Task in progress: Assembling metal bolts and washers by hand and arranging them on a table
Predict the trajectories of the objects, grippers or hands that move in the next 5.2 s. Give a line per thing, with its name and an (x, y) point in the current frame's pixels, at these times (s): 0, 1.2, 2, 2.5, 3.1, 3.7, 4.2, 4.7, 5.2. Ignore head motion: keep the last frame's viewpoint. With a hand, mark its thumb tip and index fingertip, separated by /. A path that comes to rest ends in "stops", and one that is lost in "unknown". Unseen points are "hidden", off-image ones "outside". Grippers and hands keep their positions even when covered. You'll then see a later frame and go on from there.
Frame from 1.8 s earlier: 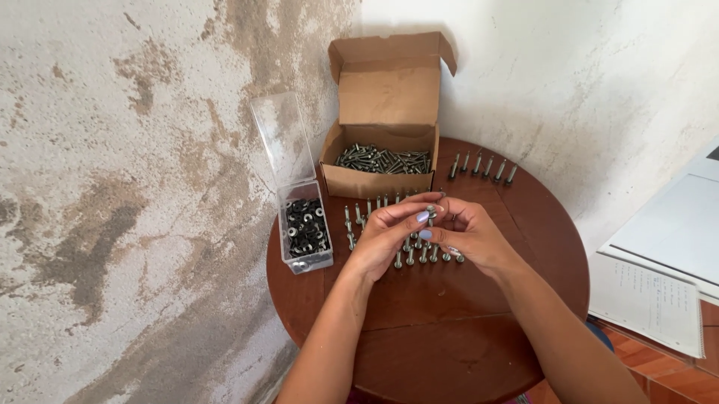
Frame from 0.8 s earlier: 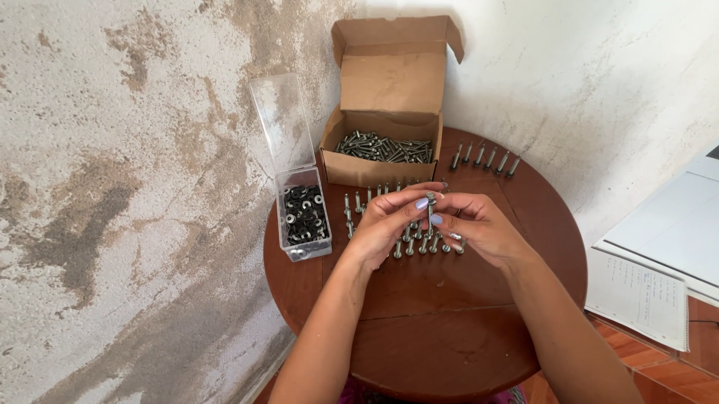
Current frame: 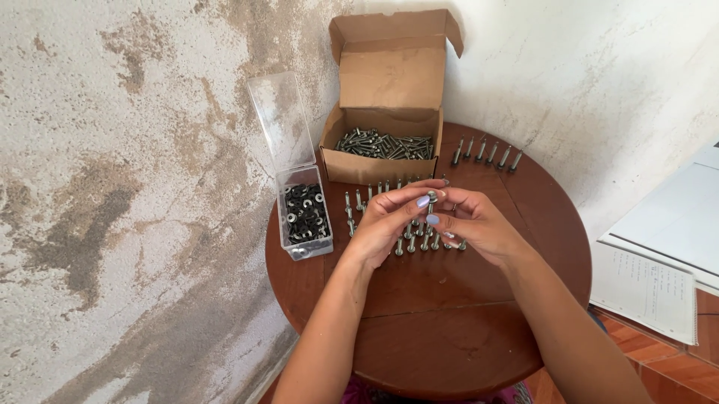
silver bolt with black washer: (430, 208) (433, 211) (436, 211) (427, 194) (478, 157) (472, 159) stops
left hand: (427, 201)/(439, 190) (430, 203)/(442, 194) (432, 206)/(443, 196) (426, 194)/(426, 181) (422, 189)/(419, 185) (428, 191)/(425, 188) (432, 195)/(431, 194) (442, 203)/(439, 201) (440, 201)/(438, 198)
right hand: (426, 219)/(421, 207) (427, 226)/(421, 220) (419, 232)/(428, 223) (429, 205)/(433, 201) (470, 162)/(474, 152) (477, 164)/(478, 153) (471, 160)/(474, 150) (470, 164)/(473, 151) (472, 167)/(476, 154)

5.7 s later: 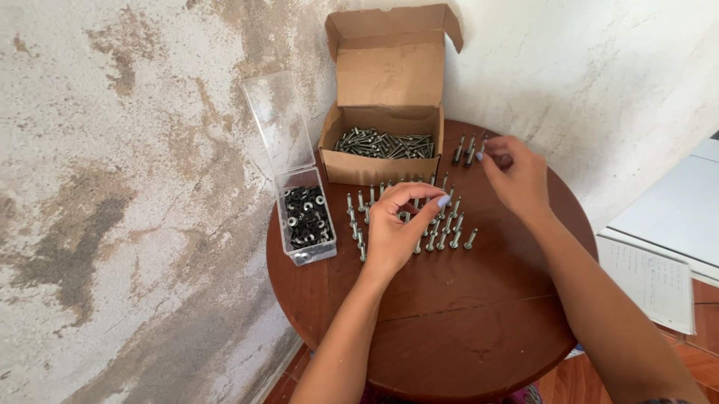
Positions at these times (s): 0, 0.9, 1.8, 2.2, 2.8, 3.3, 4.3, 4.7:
silver hex-head bolt: hidden (369, 264) (427, 284) (434, 247) (432, 252) (432, 252) (435, 176) (426, 185)
left hand: (443, 200)/(442, 194) (366, 273)/(367, 253) (420, 299)/(420, 298) (324, 227)/(338, 212) (305, 229)/(313, 220) (298, 215)/(303, 220) (397, 162)/(410, 160) (397, 169)/(411, 161)
right hand: (483, 156)/(487, 146) (482, 182)/(481, 174) (439, 279)/(417, 273) (452, 247)/(438, 242) (449, 252)/(438, 248) (449, 253)/(438, 248) (450, 191)/(454, 181) (437, 199)/(442, 189)

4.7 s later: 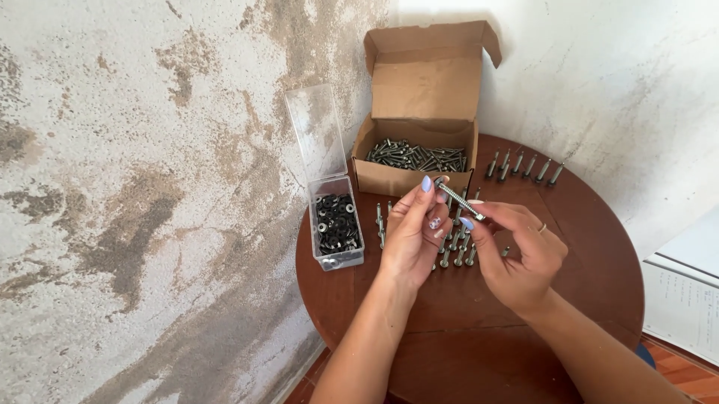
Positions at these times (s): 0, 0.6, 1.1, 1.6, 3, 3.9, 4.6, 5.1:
left hand: (430, 182)/(444, 175) (431, 182)/(437, 174) (437, 184)/(438, 176) (437, 185)/(434, 175) (441, 187)/(439, 177) (442, 185)/(439, 177) stops
right hand: (470, 214)/(476, 204) (473, 201)/(476, 196) (476, 193)/(470, 189) (464, 202)/(471, 188) (475, 192)/(471, 183) (477, 191)/(464, 202) (452, 216)/(466, 190) (465, 206)/(472, 195)

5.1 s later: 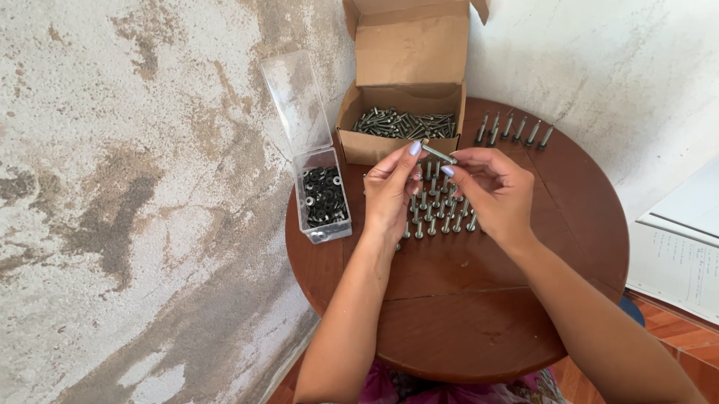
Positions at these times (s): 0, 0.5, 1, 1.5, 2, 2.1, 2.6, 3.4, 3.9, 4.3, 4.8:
black and silver washer: (422, 145) (426, 146) (423, 146) (427, 146) (430, 147) (431, 148) (433, 148) (434, 147) (441, 152) (432, 143) (433, 149)
left hand: (419, 148)/(418, 142) (423, 150)/(422, 142) (420, 148)/(420, 142) (424, 149)/(422, 144) (427, 151)/(423, 145) (427, 152)/(424, 147) (429, 153)/(425, 146) (430, 153)/(425, 145) (438, 159)/(435, 148) (430, 153)/(428, 145) (433, 154)/(431, 143)
right hand: (450, 168)/(456, 156) (462, 158)/(456, 161) (465, 152)/(449, 164) (449, 171)/(455, 157) (456, 162)/(446, 170) (458, 161)/(447, 174) (468, 147)/(446, 167) (459, 159)/(455, 158) (472, 146)/(463, 187) (457, 159)/(453, 172) (453, 163)/(456, 162)

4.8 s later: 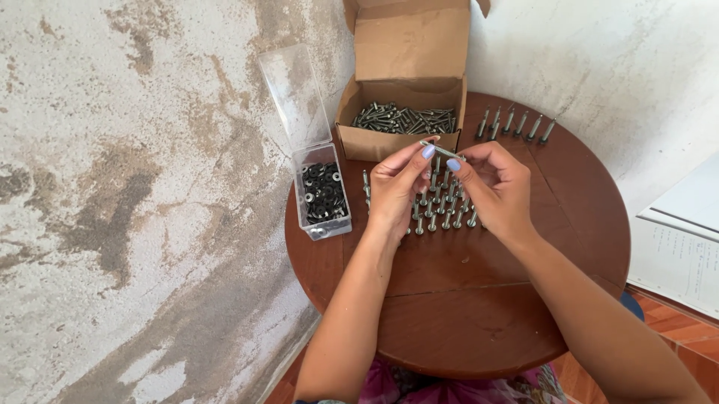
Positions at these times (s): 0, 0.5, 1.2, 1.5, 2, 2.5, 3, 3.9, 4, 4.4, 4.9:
right hand: (453, 158)/(456, 158) (472, 149)/(458, 182) (453, 161)/(461, 151) (460, 154)/(458, 154) (477, 144)/(461, 181) (460, 155)/(450, 155) (458, 159)/(466, 149) (470, 146)/(453, 171) (471, 146)/(454, 177) (470, 148)/(453, 157) (453, 161)/(461, 149)

